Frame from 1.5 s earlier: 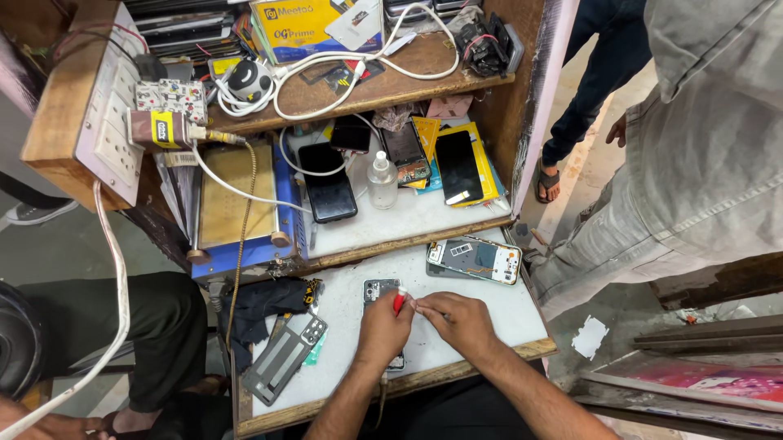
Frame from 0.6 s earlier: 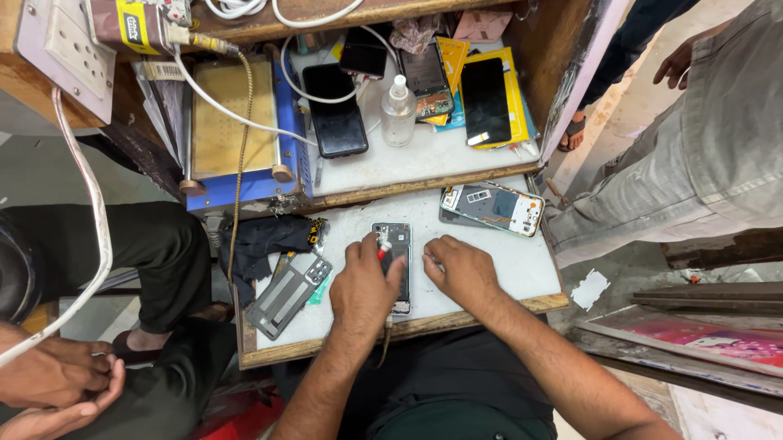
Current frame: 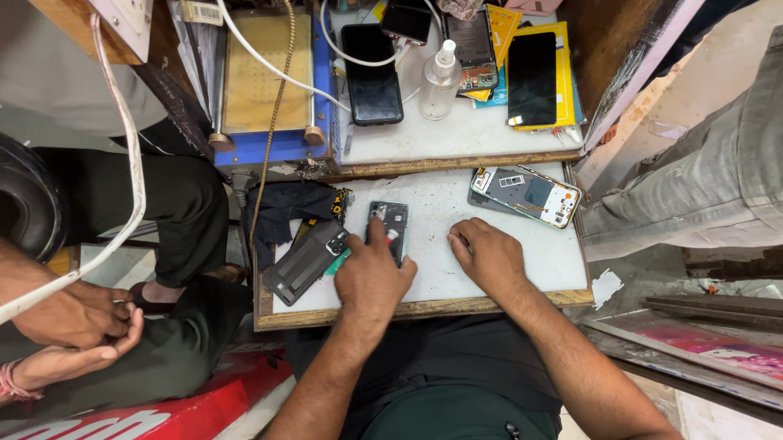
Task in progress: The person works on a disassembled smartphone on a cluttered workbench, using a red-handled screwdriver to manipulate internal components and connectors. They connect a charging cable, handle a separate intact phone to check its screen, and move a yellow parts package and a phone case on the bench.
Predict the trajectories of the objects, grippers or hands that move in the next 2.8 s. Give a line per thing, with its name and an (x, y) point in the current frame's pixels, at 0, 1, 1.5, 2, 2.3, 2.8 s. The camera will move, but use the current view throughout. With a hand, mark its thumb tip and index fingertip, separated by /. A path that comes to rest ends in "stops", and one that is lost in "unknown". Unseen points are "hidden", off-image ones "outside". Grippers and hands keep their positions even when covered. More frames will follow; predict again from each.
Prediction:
red-handled screwdriver: (389, 240) (416, 247) (355, 241) (374, 274) (363, 279) (387, 272)
left hand: (410, 260)/(370, 219) (432, 262)/(396, 226) (360, 246)/(361, 230) (389, 276)/(372, 253) (379, 276)/(360, 259) (403, 273)/(384, 251)
right hand: (451, 239)/(455, 236) (436, 227)/(448, 227) (446, 243)/(441, 232) (415, 295)/(407, 267) (414, 296)/(407, 271) (420, 294)/(410, 253)

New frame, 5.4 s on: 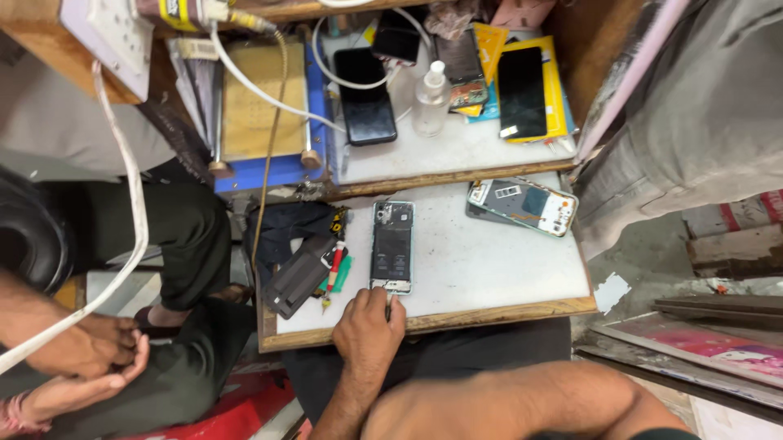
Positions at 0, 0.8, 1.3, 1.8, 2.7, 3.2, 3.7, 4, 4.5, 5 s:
left hand: (395, 298)/(382, 297) (397, 301)/(385, 304) (396, 304)/(383, 306) (397, 304)/(380, 293) (409, 300)/(392, 280) (411, 300)/(390, 279) (410, 299)/(387, 273) (411, 298)/(384, 268) (412, 298)/(383, 267) (396, 297)/(374, 270)
right hand: outside (408, 303)/(406, 284) (408, 299)/(405, 285) (451, 280)/(446, 274) (434, 270)/(436, 231) (496, 232)/(490, 223) (440, 249)/(428, 228) (422, 255)/(421, 215) (439, 275)/(425, 247) (463, 239)/(451, 217)

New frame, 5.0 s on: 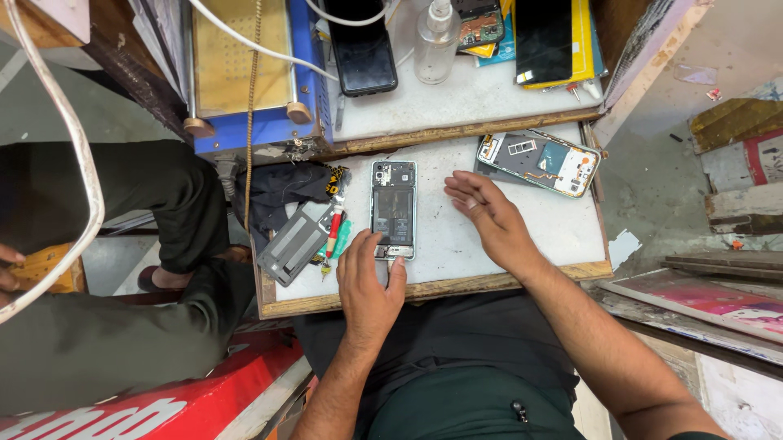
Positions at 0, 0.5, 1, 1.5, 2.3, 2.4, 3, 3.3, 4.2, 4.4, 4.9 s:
intact dark smartphone with glossy back: hidden hidden hidden outside (752, 74) (746, 71) (360, 230) (362, 228) (364, 216) (361, 208) (440, 214)
left hand: (399, 261)/(375, 233) (406, 264)/(378, 233) (414, 262)/(382, 229) (412, 262)/(379, 229) (410, 262)/(378, 230) (405, 263)/(376, 232) (325, 240)/(391, 208) (325, 226)/(392, 208) (392, 247)/(358, 192) (396, 235)/(329, 186) (423, 246)/(407, 194)
right hand: (471, 199)/(458, 175) (512, 212)/(510, 200) (448, 216)/(450, 201) (439, 208)/(445, 203) (740, 137)/(718, 129) (708, 143)/(711, 126) (430, 268)/(424, 258) (453, 239)/(446, 234) (450, 236)/(440, 235) (450, 237)/(439, 234) (480, 212)/(450, 209)

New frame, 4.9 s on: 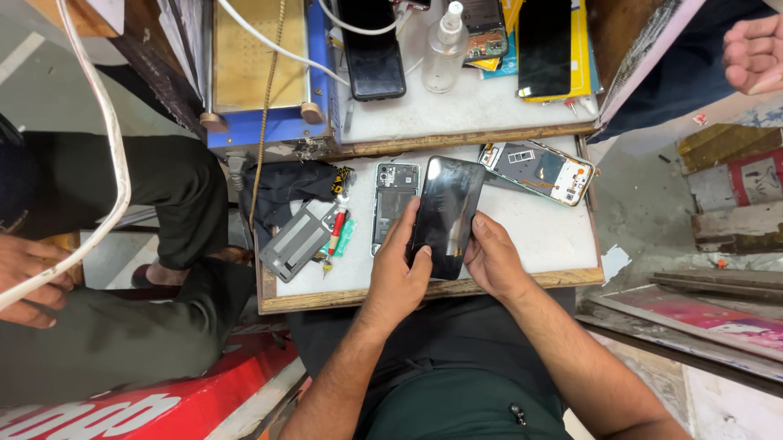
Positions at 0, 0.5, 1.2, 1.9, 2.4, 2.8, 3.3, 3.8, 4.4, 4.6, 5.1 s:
intact dark smartphone with glossy back: (445, 218) (462, 204) (457, 212) (457, 209) (468, 198) (466, 202) (470, 199) (470, 197) stops
left hand: (427, 249)/(414, 197) (398, 268)/(376, 266) stops
right hand: (482, 219)/(453, 215) (492, 203)/(467, 189) (477, 219)/(462, 196) (460, 243)/(458, 197) (449, 250)/(466, 192) (443, 251)/(464, 199) (453, 249)/(470, 193) (456, 245)/(471, 193) (494, 214)/(464, 191) (502, 213)/(463, 192) (503, 213)/(464, 193)

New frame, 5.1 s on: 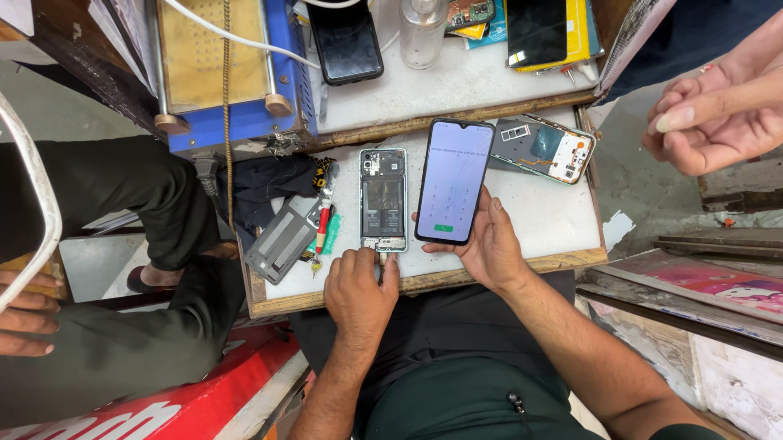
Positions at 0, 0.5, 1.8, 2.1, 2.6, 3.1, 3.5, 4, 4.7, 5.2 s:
intact dark smartphone with glossy back: (454, 181) (452, 183) (487, 194) (552, 191) (523, 172) (523, 147) stops
right hand: (497, 196)/(455, 175) (454, 246)/(454, 177) (491, 193)/(462, 200) (539, 200)/(521, 217) (551, 182)/(528, 180) (543, 165)/(537, 152) (549, 184)/(557, 160) (406, 209)/(390, 185) (385, 200)/(380, 153) (481, 188)/(485, 159)

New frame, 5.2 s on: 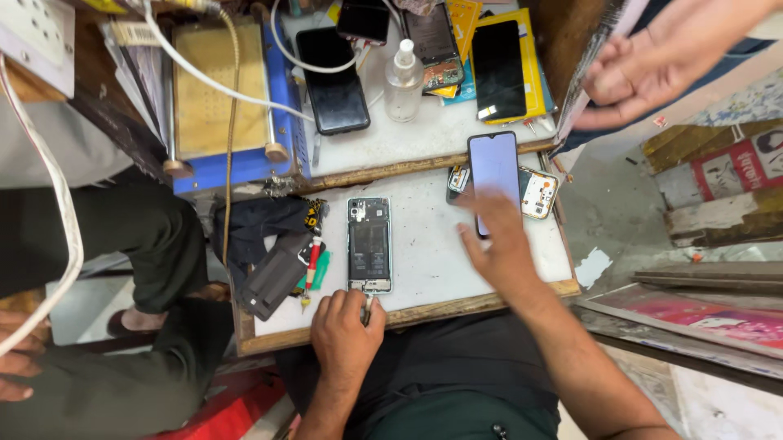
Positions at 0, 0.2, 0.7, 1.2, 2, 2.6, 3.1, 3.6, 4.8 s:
intact dark smartphone with glossy back: (494, 181) (494, 181) (494, 181) (494, 181) (494, 181) (495, 179) (486, 217) (445, 236) (456, 217)
gold braided charging cable: (368, 304) (371, 306) (361, 311) (368, 301) (369, 300) (365, 297) (399, 323) (411, 301) (426, 284)
left hand: (375, 299)/(363, 304) (377, 301)/(364, 305) (367, 315)/(356, 304) (372, 305)/(361, 298) (375, 297)/(368, 298) (372, 294)/(360, 299) (407, 327)/(396, 308) (412, 305)/(412, 291) (426, 303)/(417, 297)
right hand: (460, 225)/(462, 199) (509, 201)/(507, 194) (379, 245)/(365, 206) (378, 248)/(367, 206) (375, 246)/(372, 218) (473, 213)/(500, 157) (481, 213)/(498, 173) (502, 201)/(447, 186) (471, 234)/(426, 217)

